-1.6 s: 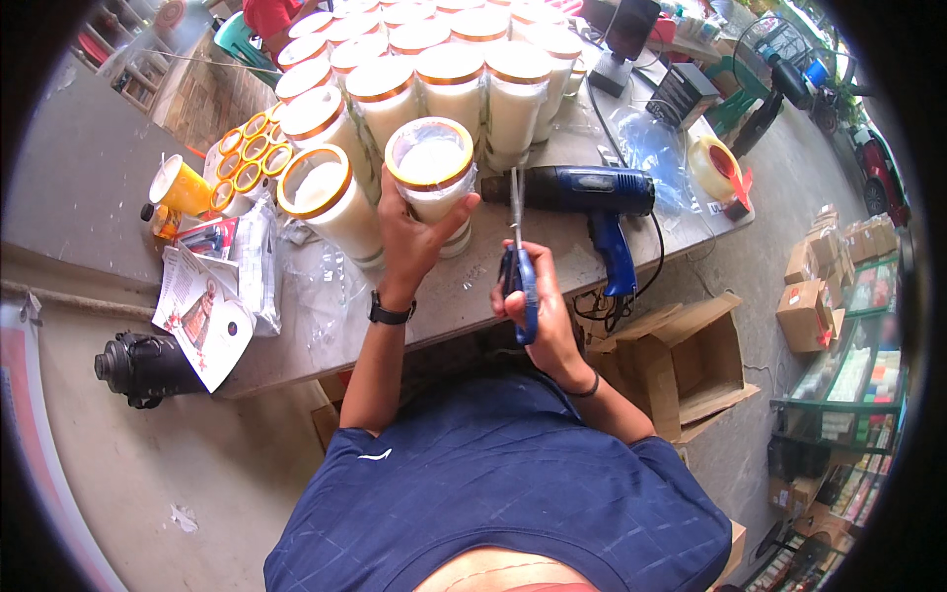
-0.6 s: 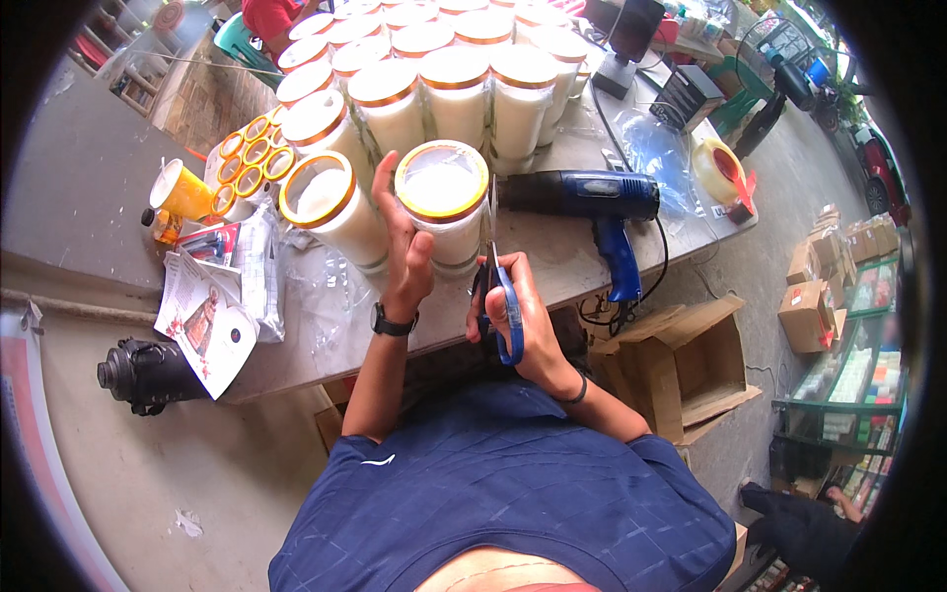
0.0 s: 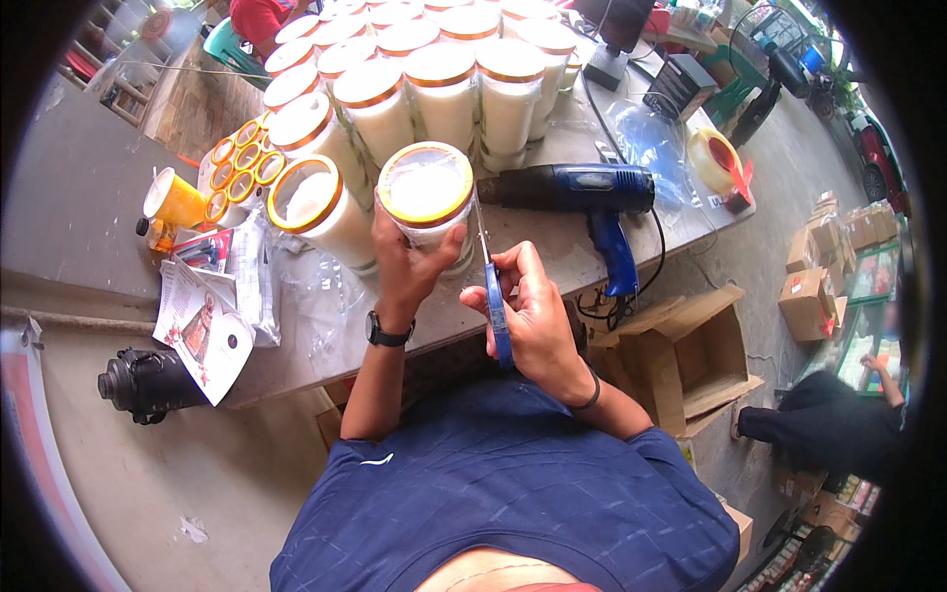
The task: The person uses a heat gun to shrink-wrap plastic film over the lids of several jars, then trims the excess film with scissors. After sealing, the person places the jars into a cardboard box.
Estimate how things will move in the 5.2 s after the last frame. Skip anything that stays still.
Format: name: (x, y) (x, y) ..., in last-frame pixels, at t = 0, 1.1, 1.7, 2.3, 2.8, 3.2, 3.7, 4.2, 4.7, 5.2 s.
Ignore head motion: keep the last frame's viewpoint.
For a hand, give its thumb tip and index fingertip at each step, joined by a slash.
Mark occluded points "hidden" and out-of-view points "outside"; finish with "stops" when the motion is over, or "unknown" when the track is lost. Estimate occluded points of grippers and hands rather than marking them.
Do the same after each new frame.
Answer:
tall white candle jar with gold rim: (431, 204) (435, 205) (430, 205) (434, 210) (420, 208) (403, 206) (367, 167) (366, 147) stops
tall white candle jar with gold rim: (323, 213) (323, 213) (323, 213) (323, 213) (323, 213) (323, 213) (324, 216) (361, 219) (348, 220) (348, 220)
blue-handled scissors: (491, 278) (500, 271) (470, 267) (491, 253) (485, 262) stops
clear plastic shrink film sleeve: hidden hidden hidden hidden hidden hidden hidden hidden (682, 170) (487, 157)
left hand: (467, 230)/(417, 186) (471, 223)/(417, 182) (465, 231)/(407, 180) (468, 234)/(418, 179) (482, 220)/(411, 158) (483, 217)/(404, 163) (379, 234)/(305, 220) (432, 245)/(350, 220) (446, 253)/(377, 284) (477, 224)/(468, 166)
right hand: (469, 285)/(492, 268) (463, 294)/(482, 261) (431, 297)/(470, 237) (461, 255)/(490, 217) (492, 275)/(494, 245) (455, 263)/(470, 191) (401, 210)/(421, 151) (675, 144)/(687, 151) (695, 160)/(703, 166) (493, 251)/(498, 245)

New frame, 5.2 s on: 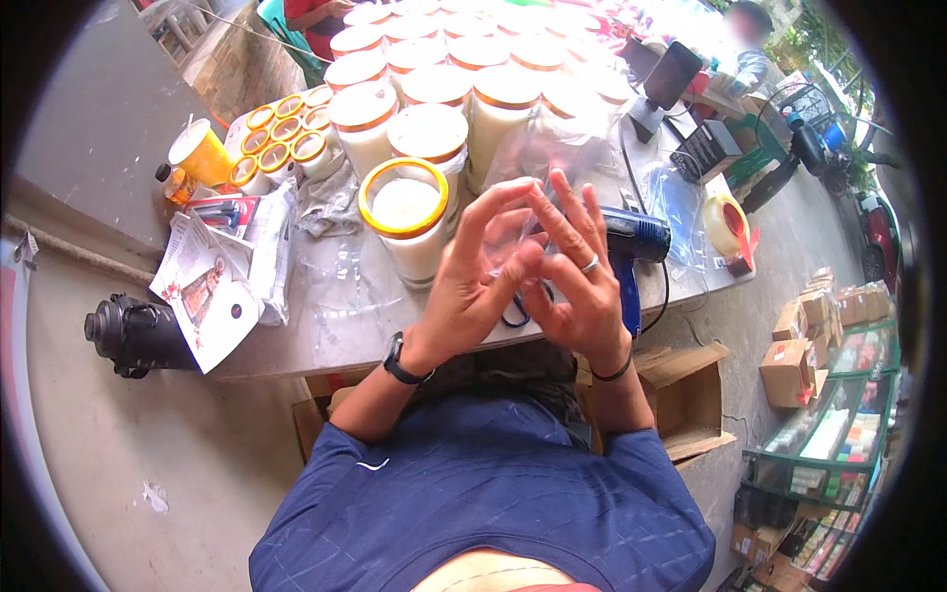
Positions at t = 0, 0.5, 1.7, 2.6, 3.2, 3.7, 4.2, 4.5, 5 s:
blue-handled scissors: (515, 303) (514, 299) (539, 298) (534, 285) stops
clear plastic shrink film sleeve: (542, 185) (514, 210) (469, 172) (518, 234) (486, 220) (556, 230) (524, 328) (495, 350) (525, 343)
left hand: (522, 246)/(524, 190) (527, 250)/(486, 168) (491, 204)/(370, 99) (506, 298)/(454, 158) (497, 281)/(439, 166) (482, 321)/(477, 239) (475, 264)/(488, 244) (484, 291)/(482, 267) (441, 326)/(452, 309)
right hand: (527, 273)/(533, 268) (518, 284)/(532, 273) (521, 314)/(526, 289) (640, 140)/(634, 134) (574, 188)/(545, 188) (579, 211)/(573, 212) (499, 284)/(504, 265) (483, 279)/(484, 242) (529, 288)/(486, 253)

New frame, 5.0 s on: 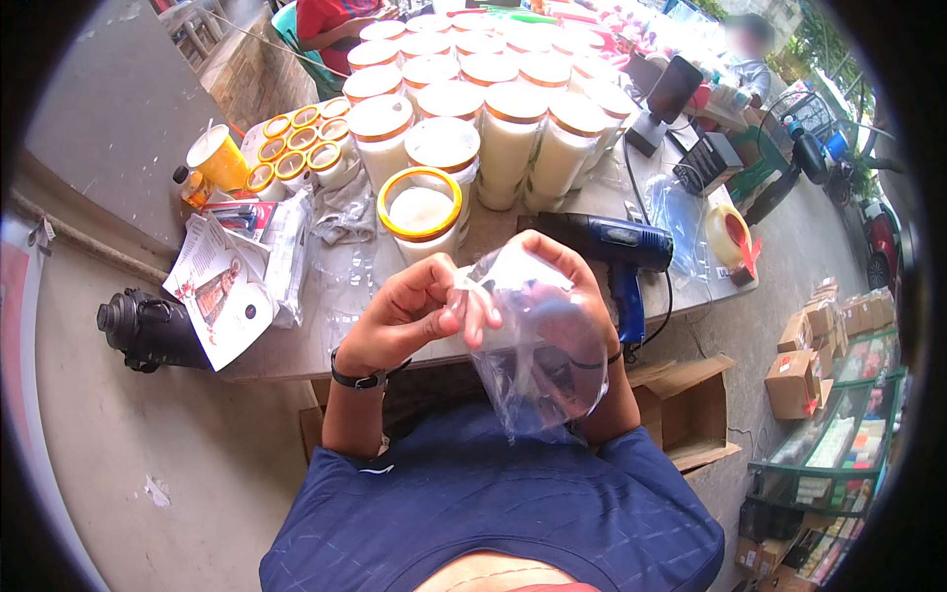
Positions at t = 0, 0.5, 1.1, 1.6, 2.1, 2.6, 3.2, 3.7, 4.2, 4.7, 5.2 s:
tall white candle jar with gold rim: (422, 222) (422, 222) (422, 226) (429, 246) (429, 245) (428, 236) (433, 236) (433, 235) (431, 238) stops
clear plastic shrink film sleeve: (533, 340) (441, 239) (425, 228) (436, 242) (434, 241) (431, 216) (439, 214) (440, 209) (437, 211) (440, 220) (438, 221)
left hand: (454, 323)/(464, 307) (379, 219)/(389, 191) (366, 191)/(383, 162) (371, 222)/(387, 184) (381, 263)/(392, 230) (441, 273)/(397, 167) (463, 261)/(425, 163) (466, 262)/(427, 166) (469, 266)/(420, 165) (478, 268)/(418, 197) (408, 255)/(414, 201)
right hand: (537, 288)/(497, 256) (481, 188)/(461, 196) (466, 176)/(449, 187) (466, 191)/(450, 203) (475, 215)/(469, 189) (408, 274)/(456, 177) (435, 281)/(453, 176) (432, 277)/(457, 171) (452, 283)/(455, 171) (437, 269)/(451, 176) (456, 260)/(463, 183)

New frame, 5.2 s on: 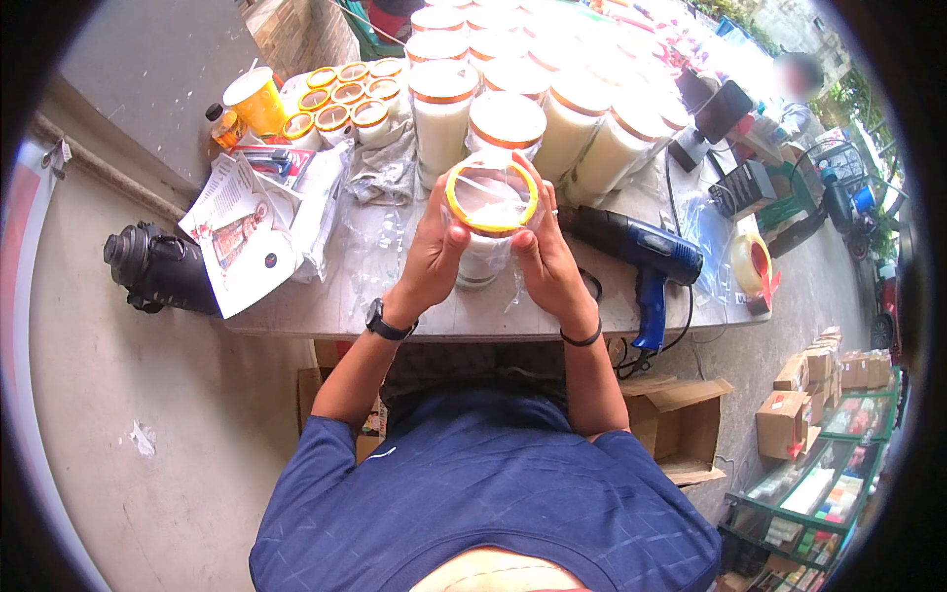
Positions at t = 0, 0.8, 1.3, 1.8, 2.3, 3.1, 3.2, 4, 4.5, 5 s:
tall white candle jar with gold rim: (488, 216) (494, 225) (492, 221) (488, 217) (485, 215) (473, 209) (473, 209) (471, 214) stops
blue and black heat gun: (645, 247) (645, 247) (645, 247) (660, 248) (696, 278) (686, 314) (687, 314) (685, 283) (691, 226) (669, 234)
clear plastic shrink film sleeve: (491, 194) (497, 206) (495, 205) (491, 201) (487, 198) (474, 192) (474, 192) (473, 196) stops
left hand: (458, 223)/(465, 170) (491, 238)/(471, 173) (520, 260)/(480, 180) (508, 269)/(464, 187) (496, 265)/(460, 196) (509, 248)/(431, 200) (510, 249)/(431, 201) (484, 264)/(447, 190) (455, 261)/(452, 197) (451, 261)/(451, 195)
right hand: (507, 236)/(520, 161) (483, 266)/(520, 174) (623, 268)/(660, 262) (650, 284)/(669, 283) (690, 317)/(726, 302) (687, 349)/(767, 351) (688, 350)/(768, 352) (684, 324)/(726, 301) (693, 273)/(727, 250) (678, 278)/(710, 255)

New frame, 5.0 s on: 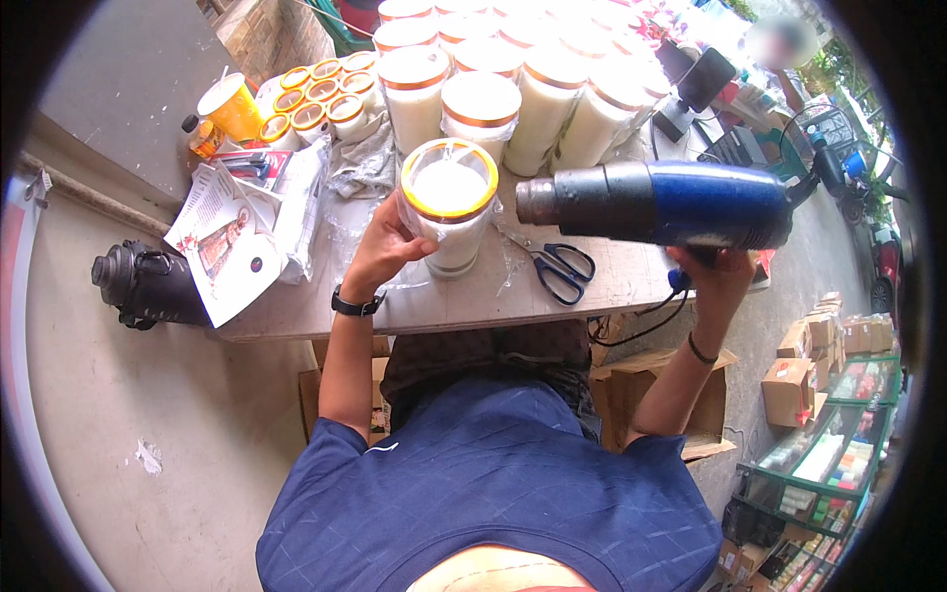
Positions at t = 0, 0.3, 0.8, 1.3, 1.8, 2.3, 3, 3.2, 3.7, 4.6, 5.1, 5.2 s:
tall white candle jar with gold rim: (450, 203) (453, 199) (456, 195) (438, 200) (440, 200) (433, 200) (441, 195) (443, 191) (441, 185) (440, 184) stops
blue and black heat gun: (660, 204) (664, 234) (673, 242) (670, 167) (665, 144) (644, 104) (671, 217) (669, 234) (672, 243) (660, 240) (648, 259) (652, 255)
clear plastic shrink film sleeve: (450, 184) (453, 179) (456, 172) (436, 176) (440, 176) (431, 176) (441, 171) (443, 168) (441, 162) (438, 161) stops
left hand: (436, 248)/(433, 182) (454, 248)/(431, 174) (467, 244)/(427, 171) (401, 225)/(433, 170) (400, 222)/(435, 173) (377, 211)/(431, 170) (426, 239)/(429, 148) (437, 241)/(424, 155) (453, 229)/(410, 162) (459, 233)/(409, 169) (459, 241)/(399, 182) (460, 238)/(400, 188)
right hand: (672, 249)/(703, 223) (660, 276)/(700, 250) (669, 282)/(716, 259) (684, 216)/(712, 184) (685, 193)/(705, 161) (672, 162)/(686, 126) (680, 262)/(720, 232) (690, 276)/(748, 252) (690, 293)/(781, 278) (662, 290)/(703, 264) (646, 305)/(707, 284) (650, 303)/(717, 284)

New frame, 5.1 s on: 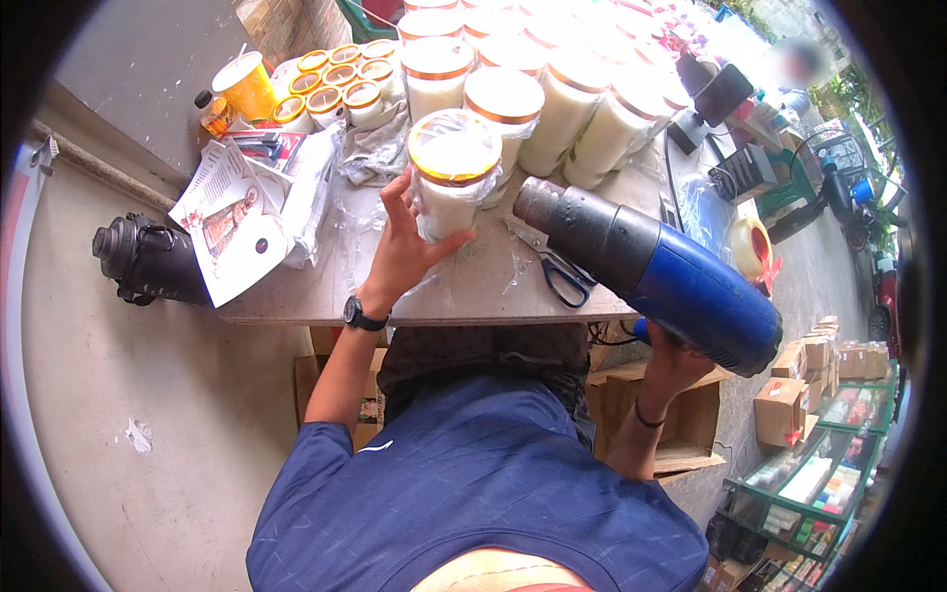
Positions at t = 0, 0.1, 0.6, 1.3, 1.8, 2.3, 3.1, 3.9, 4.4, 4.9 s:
tall white candle jar with gold rim: (451, 173) (451, 171) (447, 171) (434, 175) (429, 175) (425, 172) stops
blue and black heat gun: (656, 268) (659, 264) (672, 258) (660, 170) (652, 224) (646, 257) (644, 222) (635, 57) (632, 37) (662, 120)
clear plastic shrink film sleeve: (454, 149) (452, 148) (449, 148) (432, 153) (428, 152) (427, 148) (418, 148) stops
left hand: (469, 236)/(412, 172) (470, 233)/(414, 179) (467, 236)/(410, 190) (459, 241)/(399, 199) (448, 244)/(378, 189) (454, 235)/(364, 155) (457, 219)/(368, 152) (440, 218)/(398, 161) stops
right hand: (650, 313)/(711, 297) (655, 311)/(722, 298) (671, 310)/(742, 294) (666, 237)/(707, 211) (656, 277)/(707, 248) (652, 306)/(725, 289) (660, 273)/(723, 243) (679, 122)/(688, 80) (676, 106)/(687, 69) (699, 176)/(727, 132)

